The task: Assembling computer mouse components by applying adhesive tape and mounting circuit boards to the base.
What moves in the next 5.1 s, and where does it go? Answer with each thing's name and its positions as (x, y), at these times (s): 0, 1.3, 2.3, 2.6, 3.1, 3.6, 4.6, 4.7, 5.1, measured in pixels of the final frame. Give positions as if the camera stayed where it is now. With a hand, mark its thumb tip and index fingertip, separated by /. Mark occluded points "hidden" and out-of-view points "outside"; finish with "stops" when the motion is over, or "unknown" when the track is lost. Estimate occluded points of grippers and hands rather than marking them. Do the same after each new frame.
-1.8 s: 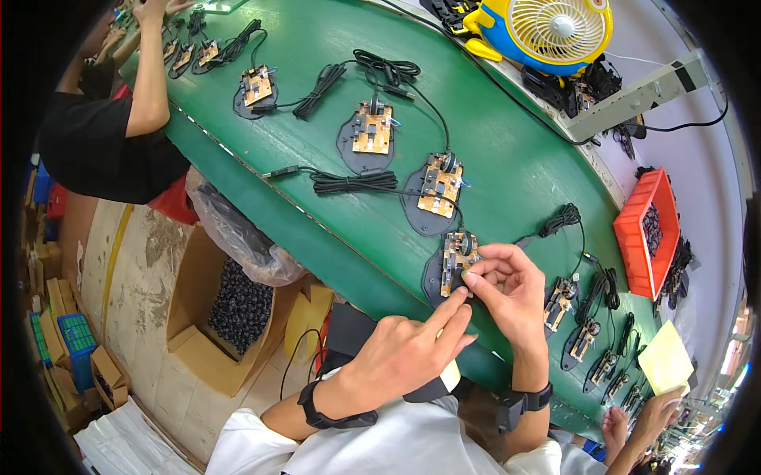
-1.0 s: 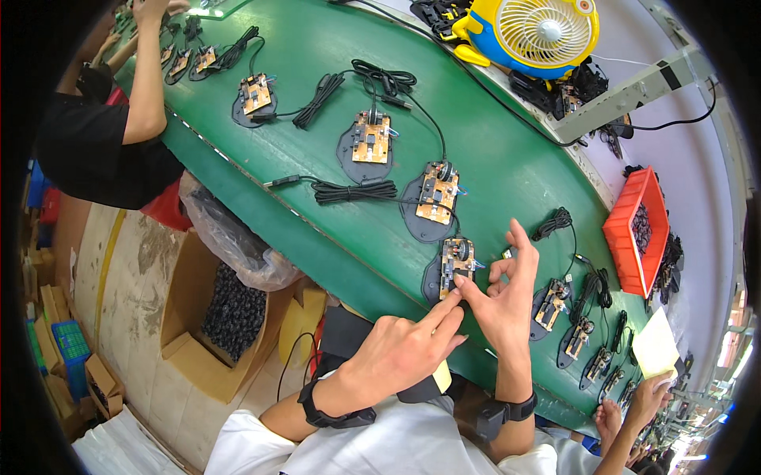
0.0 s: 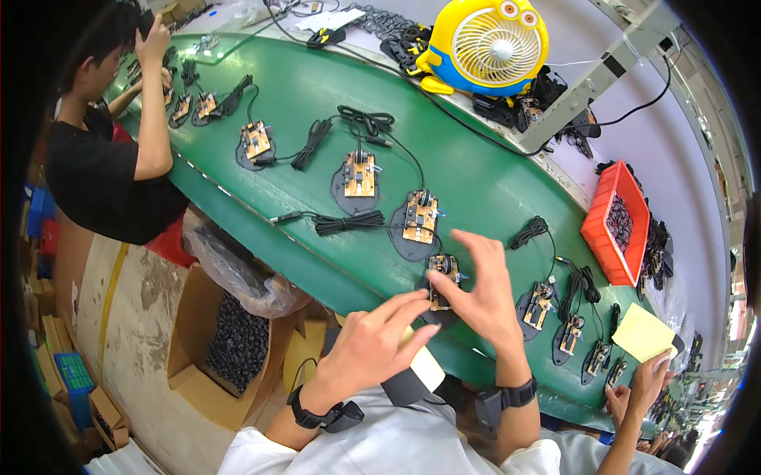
black adhesive tape sheet with yellow backing: (413, 374) (443, 342) (439, 376) (447, 381) (451, 382) (456, 379) (464, 388) (461, 388) (454, 385)
wired mouse base with circuit board: (441, 285) (494, 286) stops
left hand: (430, 332)/(423, 308) (462, 288)/(450, 286) (438, 371)/(438, 354) (450, 384)/(448, 364) (443, 375)/(440, 364) (457, 384)/(462, 363) (462, 387)/(451, 372) (459, 387)/(447, 372) (457, 385)/(455, 370)
right hand: (440, 280)/(457, 235) (514, 219)/(527, 195) (464, 385)/(505, 331) (464, 384)/(487, 366) (465, 382)/(482, 369) (482, 371)/(501, 360) (463, 392)/(481, 362) (462, 392)/(480, 363) (464, 376)/(469, 355)

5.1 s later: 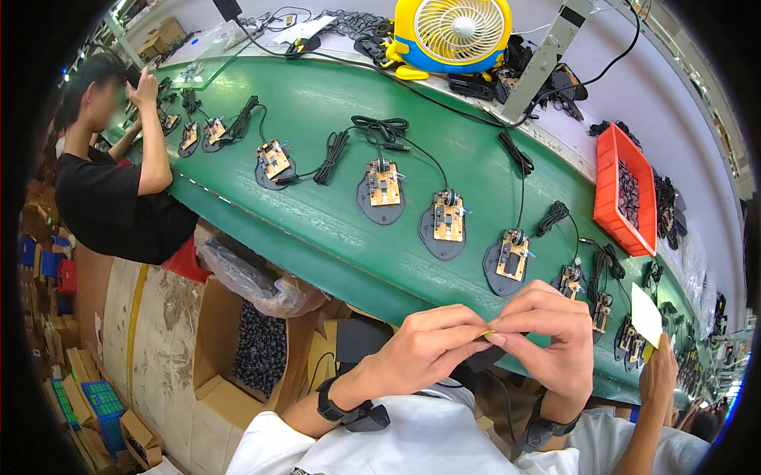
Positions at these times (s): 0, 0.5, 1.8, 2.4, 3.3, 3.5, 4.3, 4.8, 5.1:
black adhesive tape sheet with yellow backing: (483, 350) (478, 349) (472, 324) (449, 333) (441, 332) (435, 328) (435, 313) (433, 323) (438, 330)
left hand: (486, 351)/(482, 338) (477, 345)/(462, 333) (470, 338)/(467, 329) (439, 330)/(430, 325) (438, 334)/(426, 328) (432, 326)/(422, 320) (422, 316)/(417, 303) (425, 324)/(420, 315) (427, 334)/(427, 320)
right hand: (491, 342)/(492, 323) (481, 329)/(488, 317) (479, 312)/(480, 309) (441, 332)/(452, 313) (440, 320)/(448, 311) (438, 317)/(448, 307) (439, 307)/(453, 287) (439, 333)/(449, 315) (439, 345)/(450, 323)

